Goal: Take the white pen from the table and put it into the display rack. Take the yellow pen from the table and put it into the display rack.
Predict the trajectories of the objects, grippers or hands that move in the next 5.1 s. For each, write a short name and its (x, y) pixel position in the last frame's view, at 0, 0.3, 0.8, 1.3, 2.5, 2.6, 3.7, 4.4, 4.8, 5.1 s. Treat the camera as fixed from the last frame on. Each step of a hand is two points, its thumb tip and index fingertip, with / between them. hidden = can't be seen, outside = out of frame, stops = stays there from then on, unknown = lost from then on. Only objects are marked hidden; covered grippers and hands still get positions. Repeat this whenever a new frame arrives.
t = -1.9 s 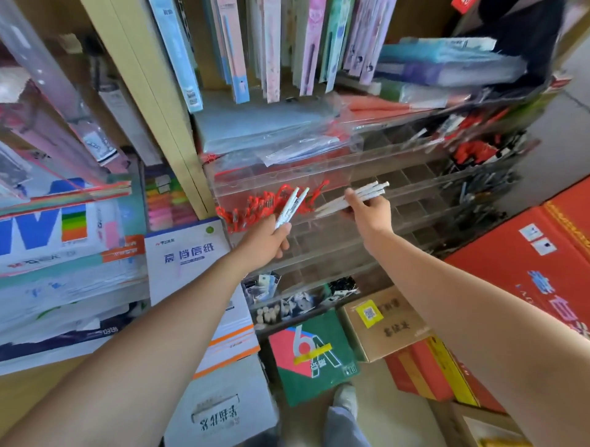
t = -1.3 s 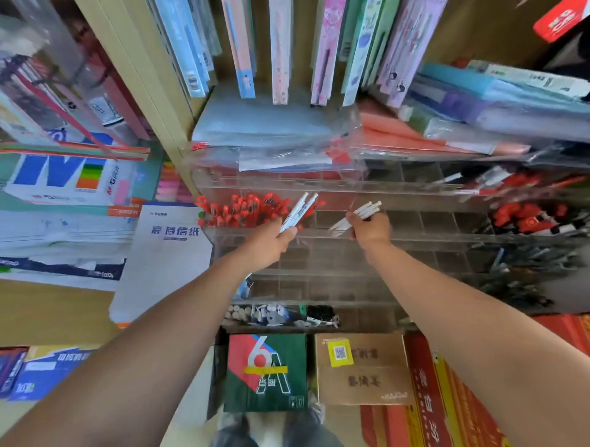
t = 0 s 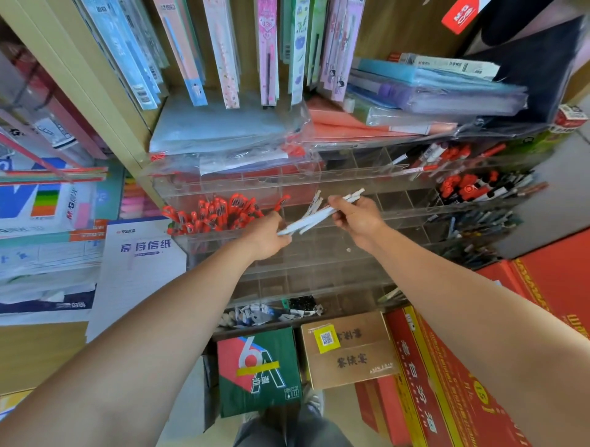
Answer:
bunch of white pens: (320, 214) (332, 196) (313, 202) (307, 210) stops
left hand: (290, 237)/(285, 230) (273, 223)/(272, 203) (274, 226)/(275, 206) (275, 224)/(276, 205) outside outside outside outside outside outside
right hand: (329, 201)/(329, 204) (342, 185)/(342, 189) (310, 194)/(314, 196) (317, 202)/(313, 198) outside outside outside outside outside outside

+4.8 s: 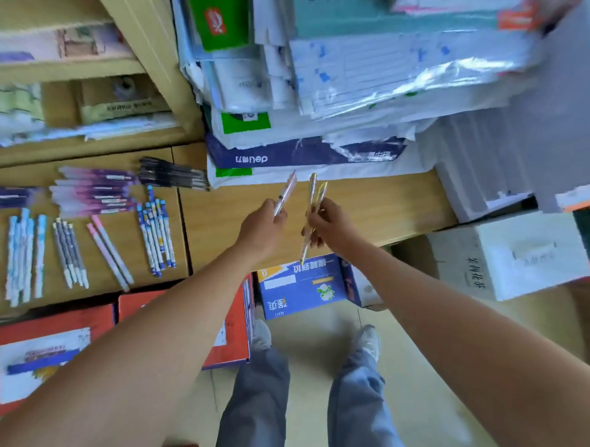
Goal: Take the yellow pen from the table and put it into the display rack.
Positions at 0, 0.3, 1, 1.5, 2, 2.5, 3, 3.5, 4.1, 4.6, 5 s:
pair of yellow pens: (313, 212) (496, 187) outside outside outside outside stops
pale pink patterned pens: (284, 197) (452, 170) outside outside outside outside outside outside outside outside outside
left hand: (283, 210)/(279, 215) (456, 193)/(448, 203) outside outside outside outside outside outside outside outside outside
right hand: (310, 217)/(312, 218) (481, 192)/(482, 203) outside outside outside outside outside outside outside outside outside

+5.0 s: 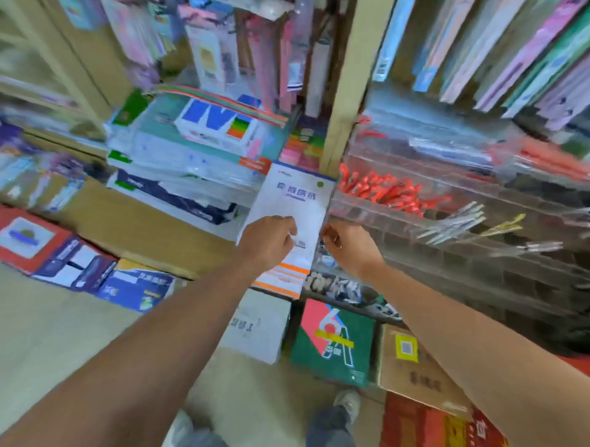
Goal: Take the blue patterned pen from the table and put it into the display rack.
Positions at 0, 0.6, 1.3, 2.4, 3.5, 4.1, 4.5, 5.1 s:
bunch of blue patterned pens: (68, 195) (68, 195) (68, 195) (68, 195) (79, 192) (63, 193) (41, 198) (51, 235)
bunch of blue patterned pens: (59, 195) (59, 195) (59, 195) (59, 195) (63, 186) (54, 167) (55, 170) (70, 195)
left hand: (287, 233)/(294, 229) (53, 272)/(61, 260) (28, 221)/(34, 209) (61, 195)/(59, 191) (58, 191)/(54, 192) (53, 168)/(54, 175) (52, 172)/(49, 178) (64, 198)/(64, 206)
right hand: (330, 239)/(324, 237) (100, 263)/(101, 253) (66, 223)/(71, 214) (70, 193)/(86, 195) (76, 196)/(87, 196) (66, 198)/(59, 200) (42, 198)/(39, 205) (68, 227)/(50, 232)

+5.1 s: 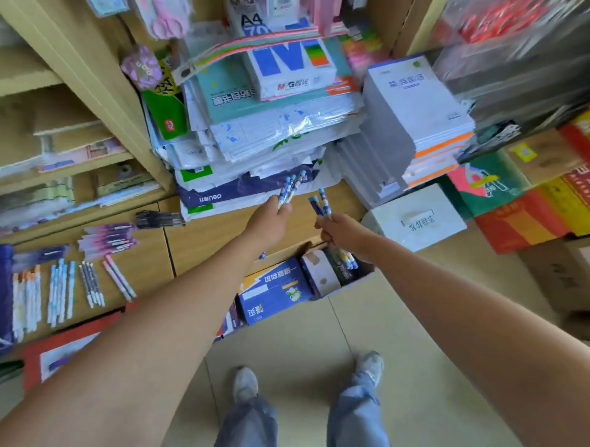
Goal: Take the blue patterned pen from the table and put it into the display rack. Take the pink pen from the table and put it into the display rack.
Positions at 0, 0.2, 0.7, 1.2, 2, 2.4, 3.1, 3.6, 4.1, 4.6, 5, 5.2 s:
bunch of blue patterned pens: (332, 229) (421, 206) (554, 141) outside outside outside outside stops
bunch of blue patterned pens: (285, 197) (367, 177) (504, 110) (570, 30) outside outside outside outside outside outside stops
left hand: (288, 202)/(284, 213) (372, 181)/(364, 194) (516, 109)/(503, 127) (569, 36)/(562, 48) outside outside outside outside (587, 34)/(588, 7) outside/(589, 6) outside (546, 49)/(537, 48)
right hand: (320, 220)/(320, 232) (402, 193)/(403, 206) (540, 124)/(539, 143) (588, 49)/(577, 71) outside outside outside outside outside outside outside (566, 23)/(574, 29)

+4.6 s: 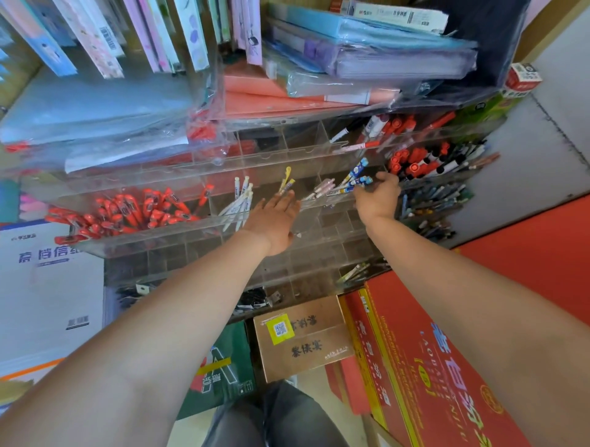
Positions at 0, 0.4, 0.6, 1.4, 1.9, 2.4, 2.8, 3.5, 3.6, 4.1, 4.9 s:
left hand: (290, 230)/(299, 195) (227, 238)/(235, 227) (105, 300)/(115, 286) outside outside outside outside outside outside outside outside
right hand: (353, 189)/(374, 176) (260, 205)/(259, 210) (141, 265)/(148, 278) outside outside outside outside outside outside outside outside

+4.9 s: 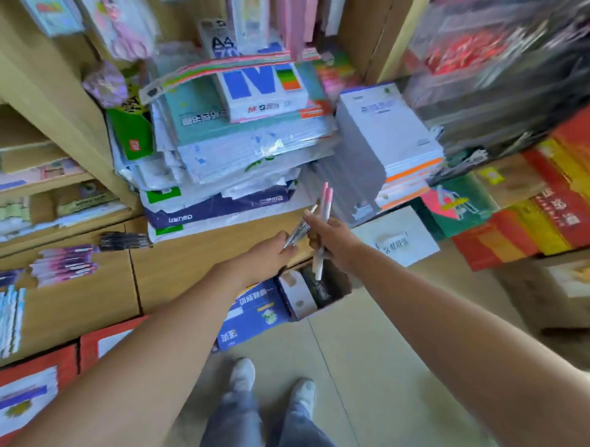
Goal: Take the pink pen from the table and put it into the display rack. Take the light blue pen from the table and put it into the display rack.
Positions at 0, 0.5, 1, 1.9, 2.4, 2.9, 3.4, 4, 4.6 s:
pair of pink-capped white pens: (322, 230) (435, 165) (502, 125) (484, 89) (455, 103) stops
bunch of grey pens: (299, 230) (414, 160) (489, 115) (462, 93) (458, 91) (482, 89) (471, 84) (458, 94) (473, 93)
left hand: (297, 245)/(288, 251) (412, 167)/(403, 179) (481, 130)/(472, 138) (451, 112)/(447, 118) (448, 109)/(440, 118) (467, 109)/(457, 116) (439, 123)/(421, 110) (437, 123)/(421, 112) (381, 170)/(381, 174)
right hand: (303, 214)/(310, 229) (415, 149)/(421, 161) (490, 115)/(495, 123) (478, 85)/(478, 86) (468, 95)/(467, 95) (465, 92)/(467, 97) (460, 83)/(465, 90) (453, 95)/(449, 93) (398, 155)/(394, 160)

